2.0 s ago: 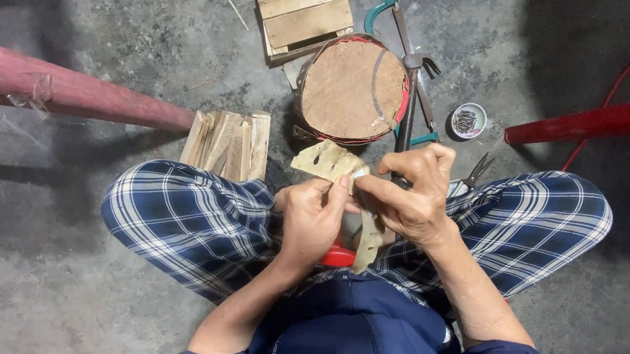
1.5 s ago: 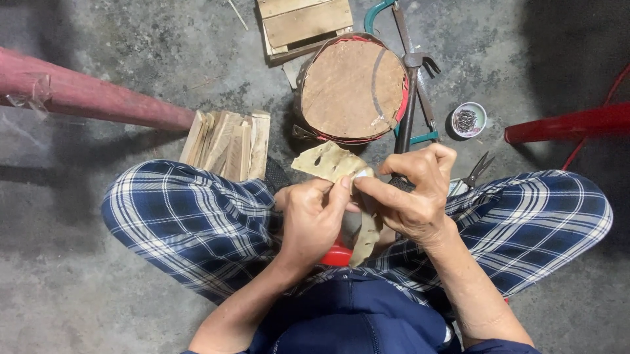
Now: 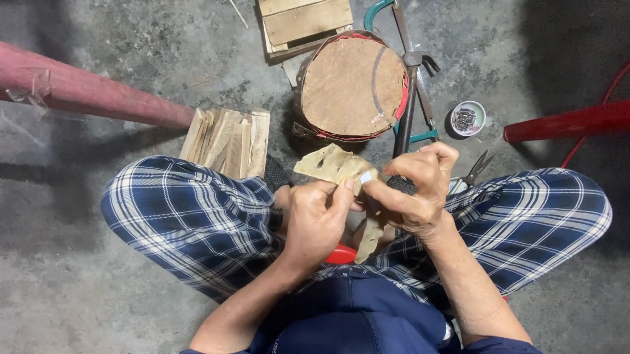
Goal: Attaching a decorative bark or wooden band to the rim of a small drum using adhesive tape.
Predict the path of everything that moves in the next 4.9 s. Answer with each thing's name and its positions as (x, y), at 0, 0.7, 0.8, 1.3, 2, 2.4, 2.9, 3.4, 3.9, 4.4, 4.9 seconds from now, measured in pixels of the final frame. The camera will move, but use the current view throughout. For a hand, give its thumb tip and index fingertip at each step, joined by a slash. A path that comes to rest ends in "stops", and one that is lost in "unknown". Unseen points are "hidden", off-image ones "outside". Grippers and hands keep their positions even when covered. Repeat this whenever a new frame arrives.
curved perforated leather band: (354, 171) (355, 173) (356, 173) (356, 173) (358, 172) (358, 172) (358, 171) (341, 167) (355, 168) (363, 174) (355, 167)
small white piece of tape: (366, 177) (367, 178) (367, 178) (368, 177) (370, 178) (371, 177) (372, 176) (359, 162) (364, 156) hidden hidden
left hand: (347, 179)/(359, 209) (351, 181)/(361, 208) (350, 181)/(360, 207) (351, 181)/(362, 210) (354, 180)/(366, 207) (354, 180)/(366, 208) (355, 181)/(365, 208) (351, 168)/(363, 166) (359, 181)/(359, 150) (370, 187)/(366, 147) (352, 184)/(368, 163)
right hand: (365, 179)/(362, 189) (367, 179)/(361, 192) (368, 181)/(362, 193) (367, 179)/(359, 190) (368, 177)/(362, 189) (370, 188)/(361, 190) (370, 187)/(363, 191) (366, 167)/(370, 164) (365, 156)/(364, 155) (366, 151)/(369, 158) (371, 160)/(374, 164)

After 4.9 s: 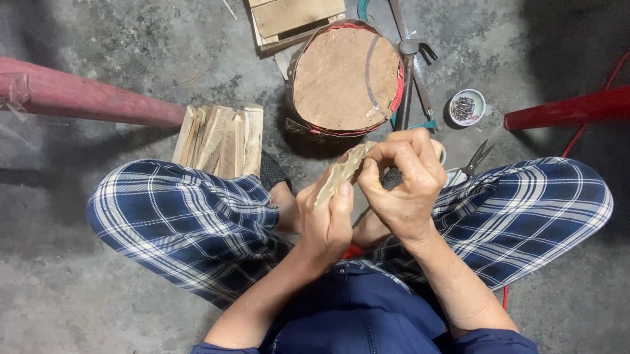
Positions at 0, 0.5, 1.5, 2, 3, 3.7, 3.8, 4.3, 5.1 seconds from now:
curved perforated leather band: (349, 165) (347, 166) (341, 178) (350, 180) (353, 112) (346, 117) (345, 116) (345, 120) (347, 123)
left hand: (346, 183)/(363, 160) (350, 170)/(373, 174) (361, 180)/(348, 169) (348, 181)/(350, 185) (323, 104)/(341, 104) (315, 108)/(287, 84) (315, 108)/(288, 83) (319, 110)/(286, 86) (328, 116)/(289, 93)
right hand: (366, 156)/(369, 161) (366, 158)/(370, 161) (364, 167)/(363, 168) (370, 171)/(361, 166) (368, 103)/(371, 114) (366, 111)/(396, 77) (365, 111)/(395, 77) (367, 112)/(396, 79) (368, 111)/(402, 82)

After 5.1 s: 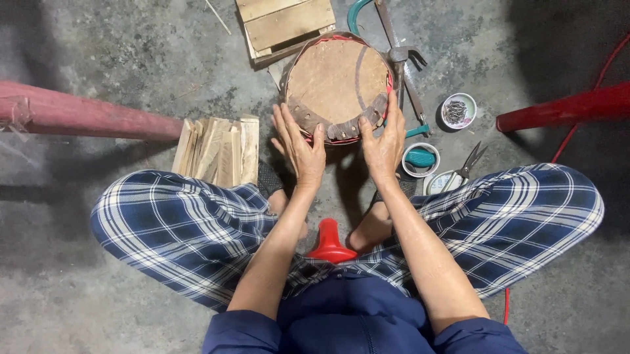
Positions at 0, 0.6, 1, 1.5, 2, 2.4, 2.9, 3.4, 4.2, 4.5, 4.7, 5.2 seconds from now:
curved perforated leather band: (341, 130) (347, 126) (349, 127) (350, 127) (345, 158) stops
left hand: (322, 124)/(284, 103) (341, 128)/(330, 103) (340, 129)/(331, 103) (339, 129)/(331, 104) (222, 108)/(214, 78) (150, 154)/(162, 134) (104, 224)/(103, 206) outside outside outside outside outside
right hand: (361, 118)/(392, 89) (360, 116)/(394, 88) (365, 114)/(408, 92) (382, 105)/(400, 93) (432, 110)/(443, 102) (436, 116)/(447, 110) (426, 135)/(433, 119) (429, 142)/(433, 126) (425, 141)/(426, 126) stops

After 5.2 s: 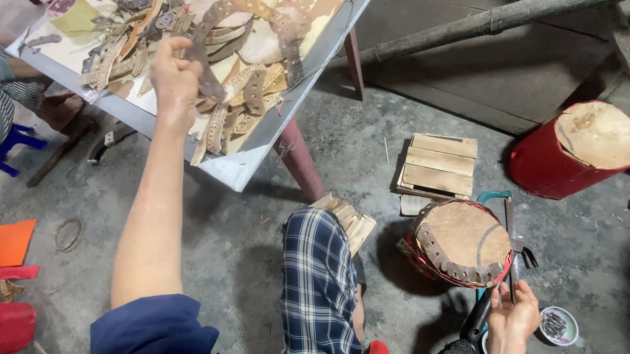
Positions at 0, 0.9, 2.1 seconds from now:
short brown perforated leather pieces: (208, 81) (223, 95) (217, 89)
left hand: (195, 72)/(190, 41) (211, 107)/(203, 67) (221, 90)/(212, 83)

